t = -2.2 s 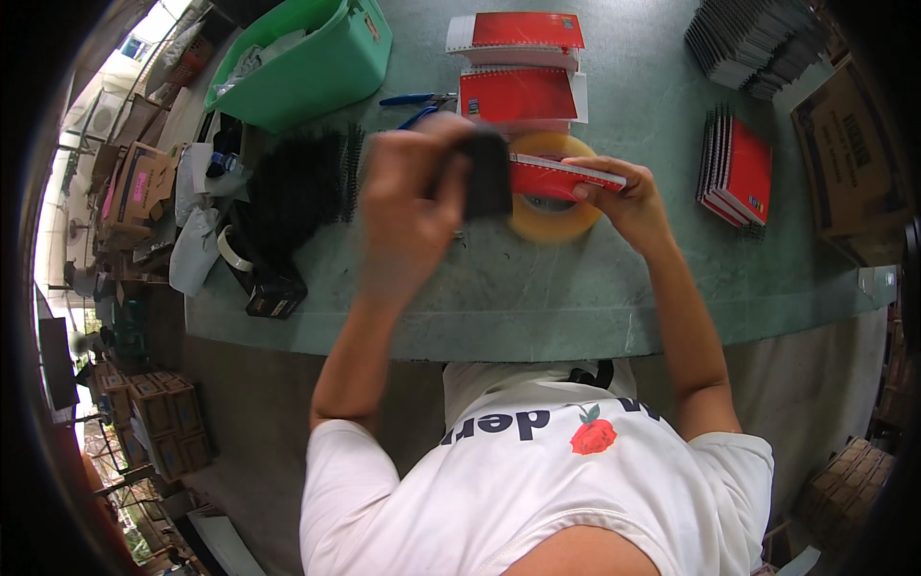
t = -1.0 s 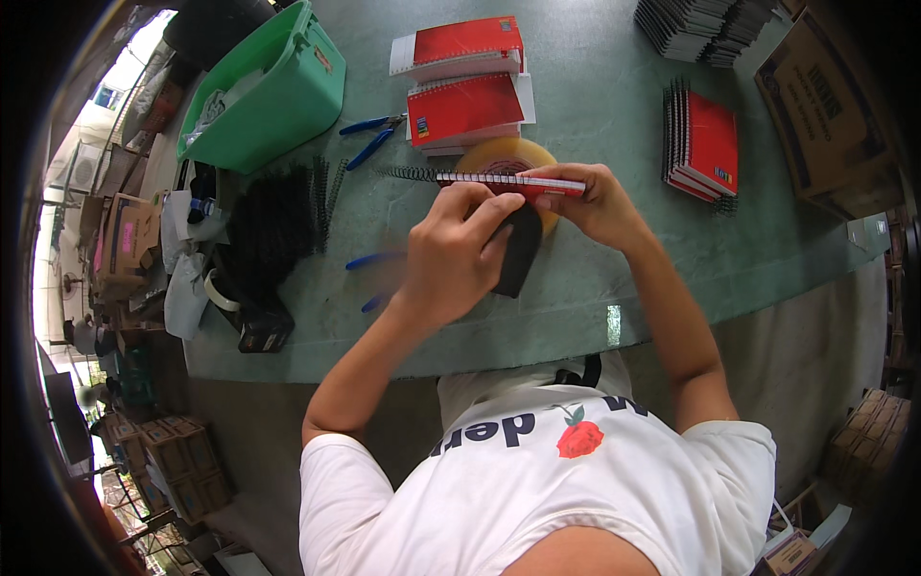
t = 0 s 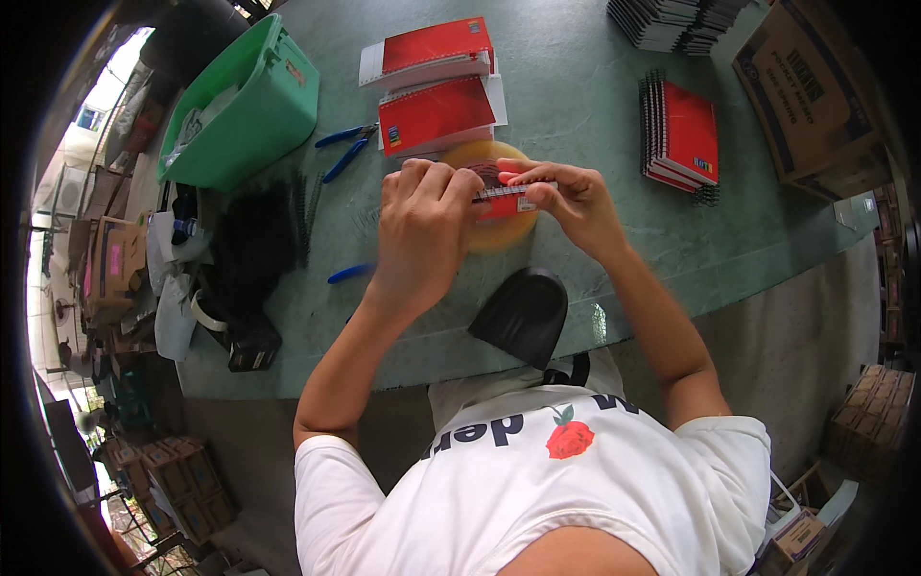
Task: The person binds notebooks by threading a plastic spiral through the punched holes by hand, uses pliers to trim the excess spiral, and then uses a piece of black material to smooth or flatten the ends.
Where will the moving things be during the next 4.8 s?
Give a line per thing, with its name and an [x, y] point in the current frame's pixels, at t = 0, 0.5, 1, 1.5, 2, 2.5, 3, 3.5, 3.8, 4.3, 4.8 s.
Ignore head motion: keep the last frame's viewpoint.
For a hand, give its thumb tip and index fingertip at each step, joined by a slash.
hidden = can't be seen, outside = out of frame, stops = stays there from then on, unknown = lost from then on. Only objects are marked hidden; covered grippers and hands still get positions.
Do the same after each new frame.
red notebook: [486, 202] [524, 198] [445, 200] [525, 187] [710, 89] [688, 125] stops
black plastic spiral: [482, 193] [404, 210] [444, 189] [527, 186] [742, 119] [730, 134] [716, 151] stops
black plastic spiral: hidden hidden hidden hidden hidden hidden hidden hidden [276, 231] [303, 286] [306, 294]
left hand: [484, 203]/[478, 179] [532, 198]/[516, 178] [552, 204]/[552, 183] [511, 189]/[512, 172] [482, 209]/[497, 175] [423, 224]/[427, 202] [320, 233]/[301, 231] [312, 223]/[301, 227] [272, 227]/[264, 236] [291, 256]/[305, 256] [287, 266]/[305, 263]
right hand: [522, 192]/[506, 170] [536, 204]/[528, 186] [541, 202]/[536, 187] [558, 191]/[556, 169] [725, 114]/[717, 95] [691, 142]/[710, 112] outside [652, 433]/[629, 430] [698, 402]/[668, 404] [416, 133]/[389, 130] [410, 119]/[390, 120]

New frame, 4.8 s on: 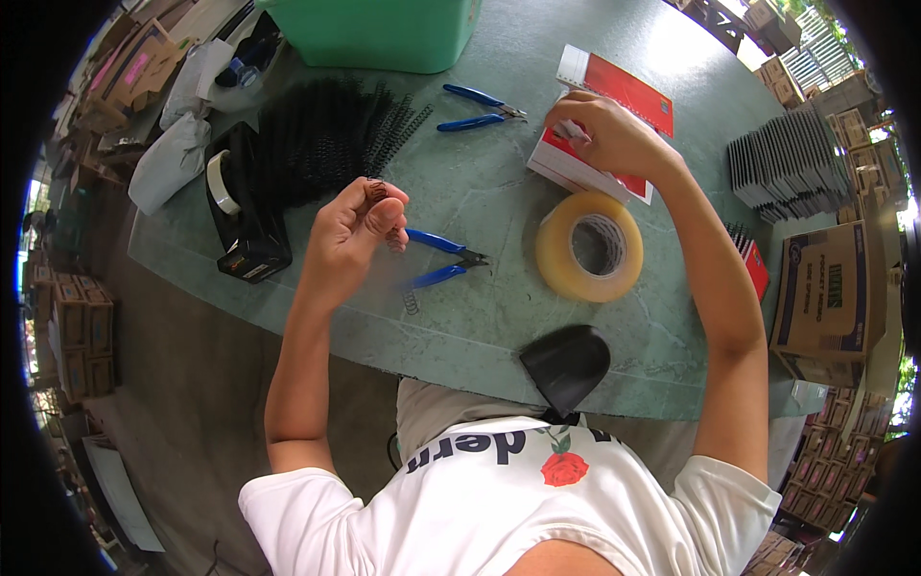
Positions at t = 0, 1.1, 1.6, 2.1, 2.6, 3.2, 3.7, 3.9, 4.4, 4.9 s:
black rounded pad: [567, 367] [567, 367] [567, 367] [567, 367] [567, 367] [567, 367] [567, 367] [579, 367] [572, 286] [574, 345]
red notebook: [593, 158] [637, 260] [617, 257] [603, 252] [602, 252] [599, 257] [601, 257] [605, 253] [608, 258] [609, 263]
black plastic spiral: [393, 238] [526, 218] [522, 225] [522, 229] [509, 241] [512, 232] [492, 202] [493, 210] [534, 203] [543, 218]
left hand: [398, 196]/[405, 202] [564, 255]/[560, 227] [555, 252]/[545, 230] [564, 248]/[551, 233] [544, 235]/[530, 225] [544, 239]/[534, 219] [568, 299]/[577, 264] [570, 350]/[588, 324] [550, 279]/[582, 267] [579, 301]/[587, 279]
right hand: [569, 136]/[552, 123] [655, 269]/[671, 239] [642, 257]/[659, 230] [602, 263]/[609, 242] [606, 259]/[606, 232] [601, 266]/[603, 243] [605, 264]/[605, 240] [618, 256]/[614, 233] [610, 264]/[610, 243] [611, 269]/[611, 246]

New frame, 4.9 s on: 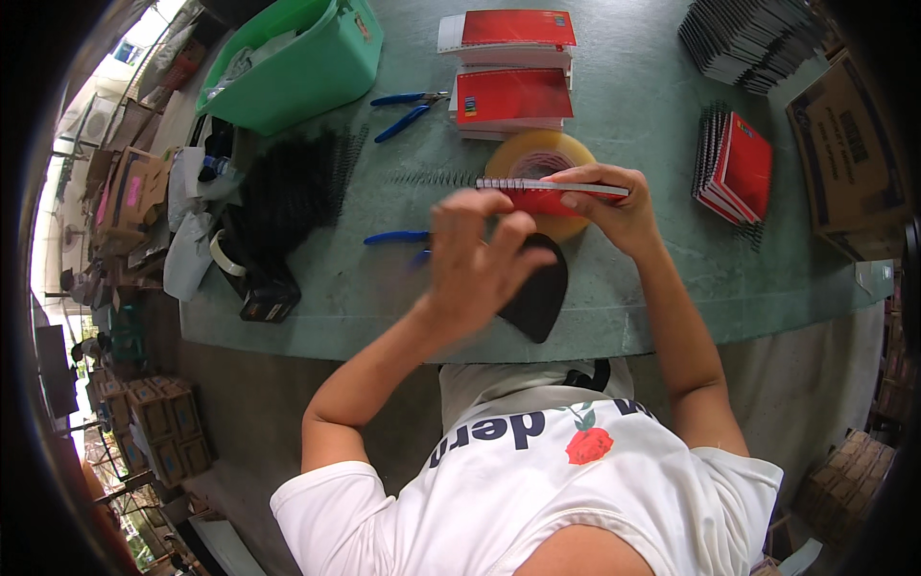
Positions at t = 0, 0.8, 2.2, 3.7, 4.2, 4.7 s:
black rounded pad: [537, 289] [537, 289] [523, 301] [547, 202] [563, 303] [563, 303]
red notebook: [551, 196] [526, 202] [524, 203] [593, 210] [529, 203] [558, 201]
black plastic spiral: [468, 180] [513, 190] [450, 200] hidden [496, 185] [555, 199]
left hand: [534, 244]/[523, 220] [511, 204]/[490, 198] [516, 288]/[514, 245] [538, 218]/[554, 191] [555, 247]/[553, 210] [565, 213]/[555, 182]
right hand: [560, 201]/[551, 178] [556, 209]/[535, 184] [533, 195]/[530, 180] [567, 220]/[541, 193] [563, 217]/[548, 183] [584, 209]/[574, 188]

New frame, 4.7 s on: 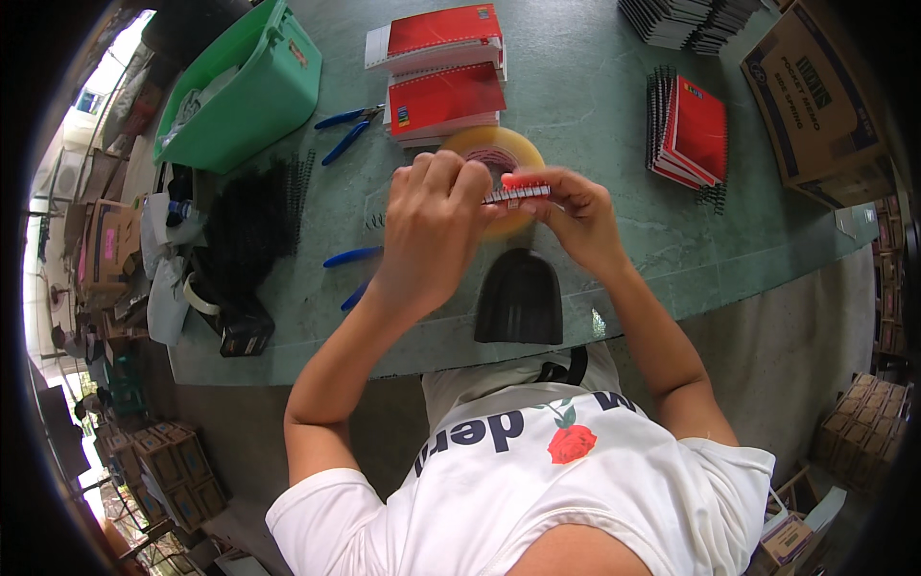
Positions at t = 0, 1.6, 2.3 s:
red notebook: [497, 199] [604, 189] [700, 112]
black plastic spiral: [492, 197] [597, 162] [672, 108]
left hand: [503, 210]/[488, 180] [577, 182]/[583, 156] [296, 241]/[282, 230]
right hand: [526, 202]/[513, 183] [639, 161]/[665, 97] [685, 156]/[681, 138]

